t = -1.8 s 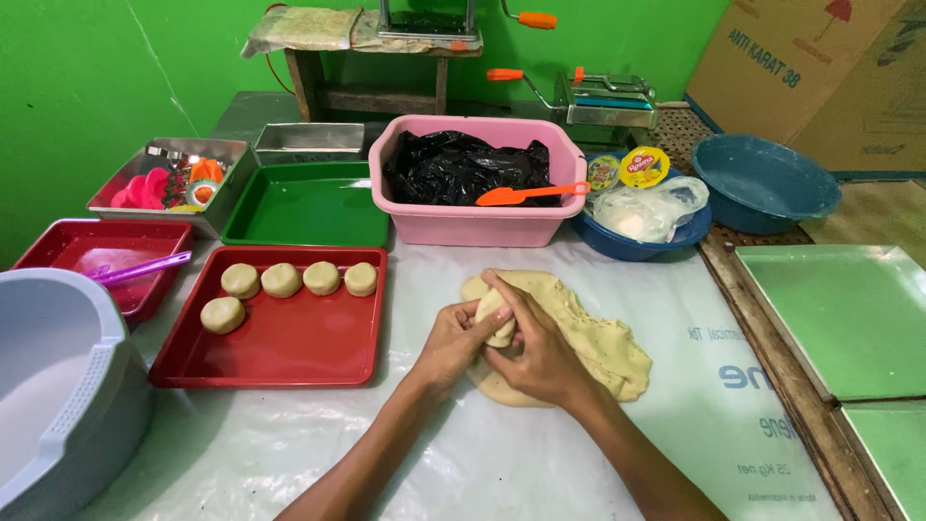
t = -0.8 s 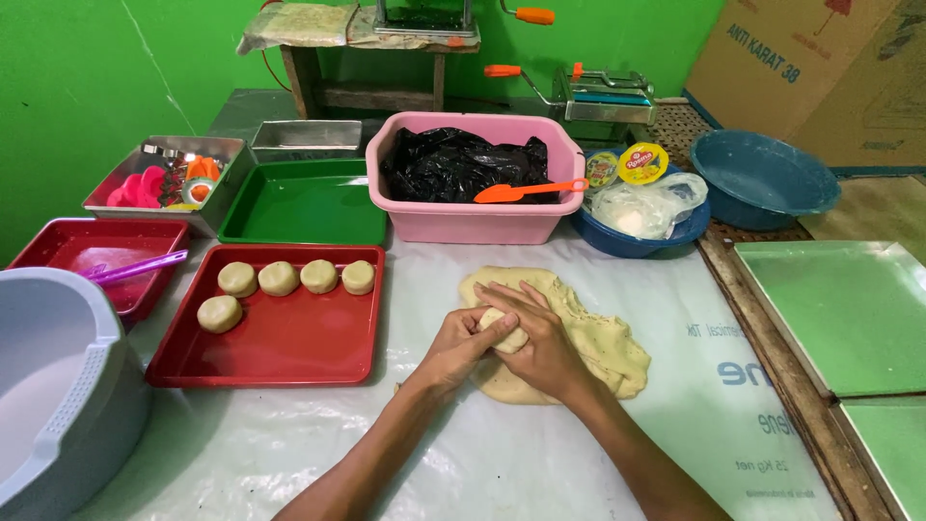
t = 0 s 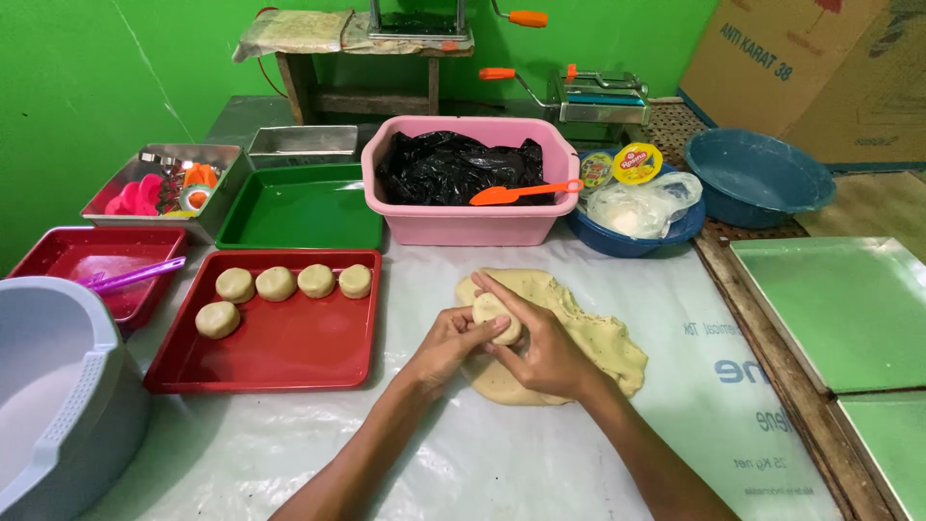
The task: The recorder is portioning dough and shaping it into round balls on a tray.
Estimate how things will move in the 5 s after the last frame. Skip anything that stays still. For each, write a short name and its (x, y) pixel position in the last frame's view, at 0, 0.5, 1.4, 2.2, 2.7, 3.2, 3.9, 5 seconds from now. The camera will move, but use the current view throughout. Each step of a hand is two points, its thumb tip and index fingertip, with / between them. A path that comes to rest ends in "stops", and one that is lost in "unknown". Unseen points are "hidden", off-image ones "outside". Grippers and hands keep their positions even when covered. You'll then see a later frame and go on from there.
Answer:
small round dough ball: (495, 317) (498, 334) (508, 332) (499, 321) (490, 320) (483, 315) stops
left hand: (507, 318)/(505, 325) (511, 325)/(508, 335) (518, 341)/(510, 348) (506, 310)/(513, 311) (508, 303)/(512, 318) (506, 300)/(505, 320) (487, 295)/(503, 306) (474, 294)/(500, 304)
right hand: (490, 348)/(477, 278) (477, 354)/(489, 309) (476, 341)/(481, 322) (487, 345)/(484, 287) (477, 337)/(481, 295) (487, 346)/(482, 278) (498, 307)/(482, 286) (503, 313)/(487, 289)

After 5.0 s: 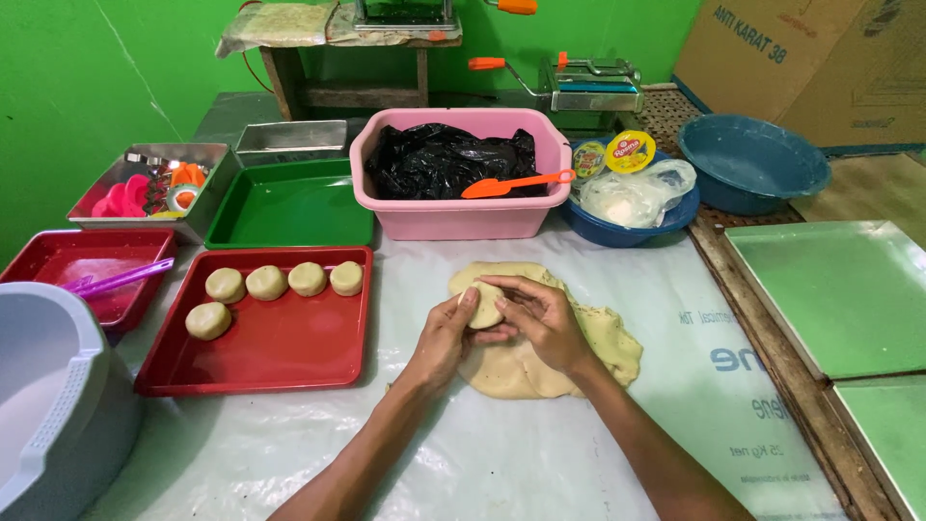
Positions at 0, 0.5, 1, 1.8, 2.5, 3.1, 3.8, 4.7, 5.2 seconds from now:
small round dough ball: (482, 304) (487, 303) (491, 308) (480, 309) (487, 313) (486, 320) (470, 313) (488, 329) (498, 339)
left hand: (469, 288)/(495, 297) (501, 306)/(505, 304) (497, 305)/(504, 307) (484, 294)/(491, 290) (508, 310)/(514, 289) (516, 325)/(515, 304) (495, 293)/(493, 326) (446, 285)/(534, 316) (458, 282)/(489, 267)
right hand: (498, 306)/(482, 283) (508, 304)/(485, 277) (501, 305)/(482, 288) (489, 320)/(478, 301) (505, 306)/(493, 276) (515, 296)/(495, 277) (509, 305)/(485, 289) (522, 306)/(523, 331) (501, 305)/(491, 331)

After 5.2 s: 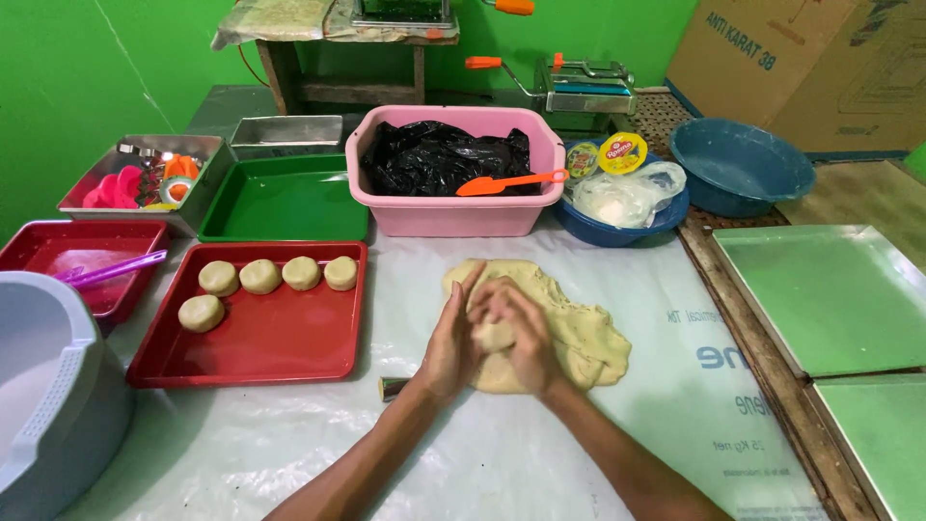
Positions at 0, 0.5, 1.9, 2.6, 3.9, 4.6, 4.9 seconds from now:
small round dough ball: (493, 334) hidden hidden (469, 357) (478, 337) (474, 326) hidden
left hand: (454, 277)/(484, 263) (499, 304)/(511, 293) (439, 289)/(520, 290) (458, 325)/(484, 283) (489, 337)/(441, 257) (479, 336)/(437, 247) (503, 386)/(478, 266)
right hand: (496, 300)/(486, 327) (472, 317)/(489, 257) (449, 334)/(453, 310) (451, 382)/(443, 322) (515, 350)/(481, 257) (514, 334)/(473, 269) (506, 383)/(488, 284)

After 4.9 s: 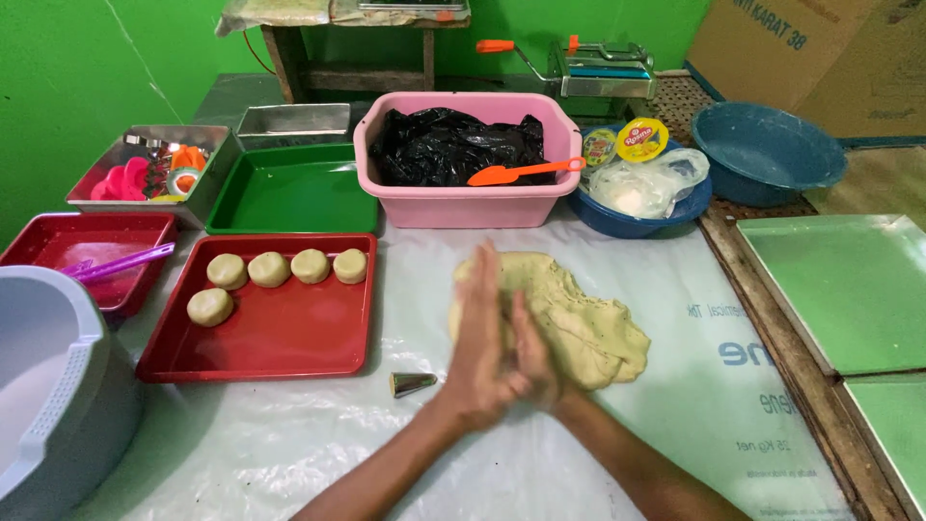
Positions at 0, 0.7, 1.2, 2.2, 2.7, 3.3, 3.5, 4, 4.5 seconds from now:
small round dough ball: hidden hidden hidden (504, 326) (498, 334) (474, 335) (458, 331) (499, 294) (499, 304)
left hand: (515, 379)/(488, 256) (516, 359)/(490, 255) (585, 454)/(553, 289) (511, 337)/(476, 249) (489, 310)/(461, 233) (471, 304)/(456, 226) (418, 266)/(437, 237) (497, 289)/(506, 289) (519, 314)/(514, 298)
right hand: (517, 375)/(498, 274) (494, 345)/(500, 300) (551, 300)/(505, 259) (559, 310)/(520, 250) (531, 312)/(493, 279) (485, 345)/(469, 296) (455, 373)/(456, 293) (486, 315)/(500, 275) (494, 322)/(487, 277)

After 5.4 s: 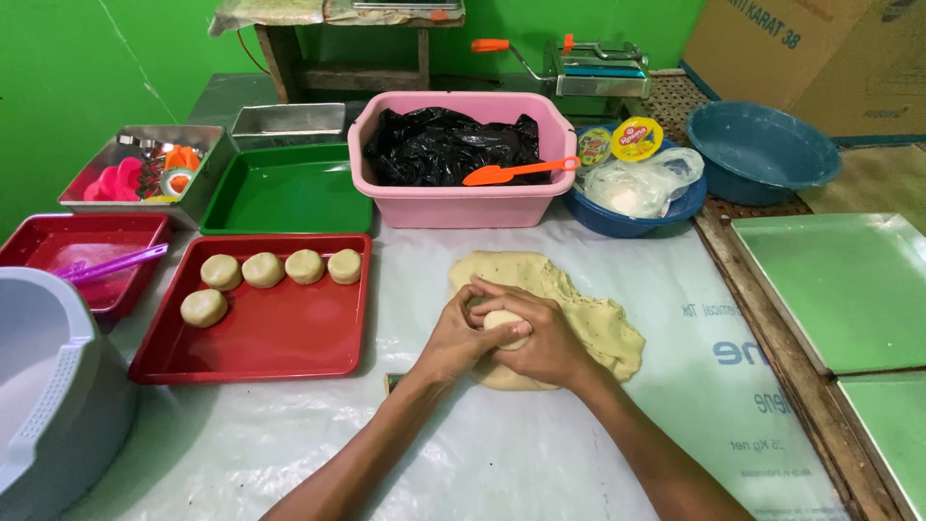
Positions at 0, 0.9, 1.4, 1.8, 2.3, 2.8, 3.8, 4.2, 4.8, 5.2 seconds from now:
small round dough ball: (505, 329) (512, 319) (510, 324) (515, 317) (492, 308) (480, 310) (480, 314) (478, 308) (504, 321) (508, 318)
left hand: (521, 328)/(501, 296) (528, 333)/(489, 275) (514, 314)/(489, 275) (528, 333)/(496, 276) (534, 342)/(508, 278) (515, 326)/(502, 320) (513, 332)/(504, 324) (514, 319)/(503, 304) (519, 317)/(480, 268) (526, 334)/(493, 270)
right hand: (481, 344)/(472, 310) (485, 329)/(487, 314) (484, 337)/(475, 312) (488, 331)/(485, 309) (485, 325)/(482, 286) (483, 325)/(473, 298) (496, 327)/(469, 292) (486, 343)/(478, 277) (488, 339)/(488, 293) (495, 324)/(484, 308)

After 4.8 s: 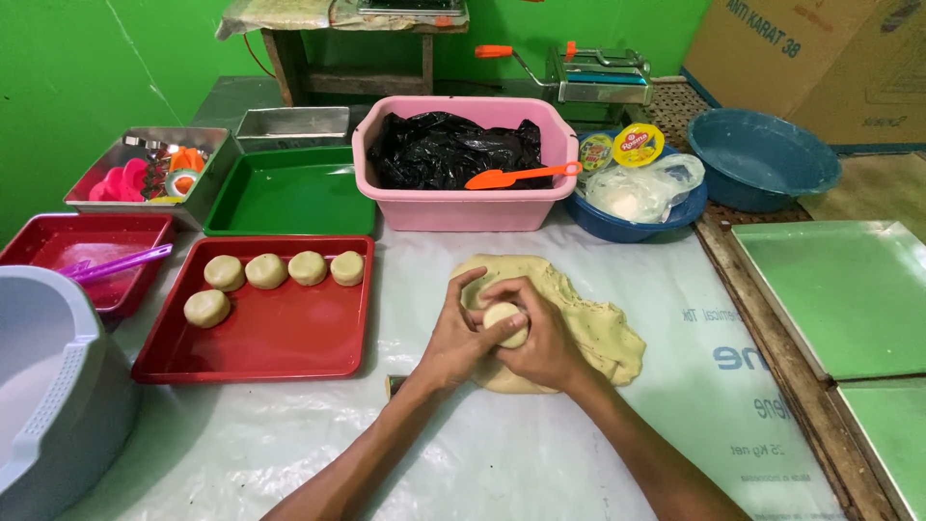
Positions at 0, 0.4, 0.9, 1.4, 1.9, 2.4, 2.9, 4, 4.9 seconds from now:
small round dough ball: (505, 324) (509, 322) (506, 331) (508, 325) (513, 322) (510, 312) (625, 268) (406, 237) (374, 246)
left hand: (520, 321)/(482, 272) (526, 338)/(495, 274) (516, 327)/(489, 277) (527, 342)/(499, 279) (508, 317)/(481, 284) (524, 318)/(484, 273) (592, 294)/(582, 281) (683, 345)/(661, 310) (641, 346)/(641, 331)
right hand: (489, 342)/(490, 296) (496, 327)/(485, 311) (486, 344)/(481, 322) (487, 336)/(481, 315) (489, 341)/(485, 320) (506, 337)/(503, 288) (611, 274)/(639, 222) (401, 255)/(417, 225) (503, 237)/(493, 203)

